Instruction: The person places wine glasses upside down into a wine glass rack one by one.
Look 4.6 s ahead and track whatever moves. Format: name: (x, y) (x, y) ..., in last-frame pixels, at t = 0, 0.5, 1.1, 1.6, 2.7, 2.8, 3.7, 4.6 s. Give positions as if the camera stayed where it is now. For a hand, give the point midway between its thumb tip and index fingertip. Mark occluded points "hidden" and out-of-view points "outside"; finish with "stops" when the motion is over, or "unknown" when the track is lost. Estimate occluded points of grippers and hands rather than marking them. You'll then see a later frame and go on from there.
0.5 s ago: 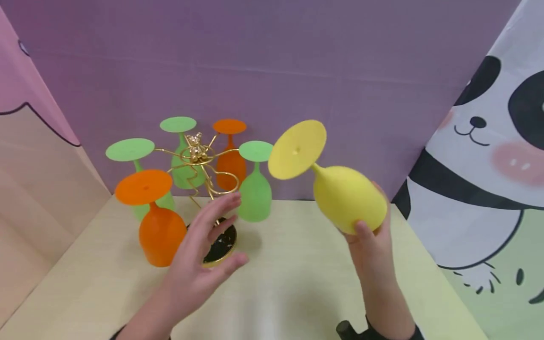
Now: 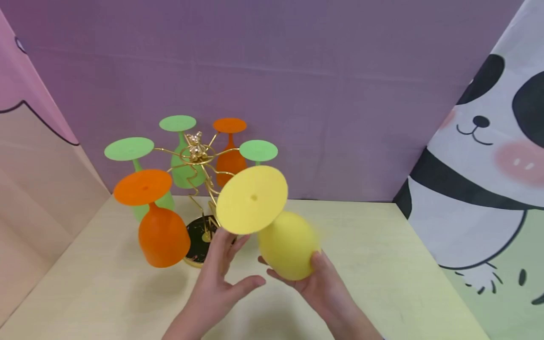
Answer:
yellow plastic wine glass: (280, 233) (262, 251) (267, 249) (255, 243) (206, 208) (206, 208) (215, 207) (223, 218)
left hand: (255, 247) (262, 263) (264, 262) (252, 259) (205, 223) (207, 222) (216, 218) (224, 230)
right hand: (298, 237) (283, 256) (285, 255) (286, 250) (354, 219) (354, 219) (349, 226) (351, 233)

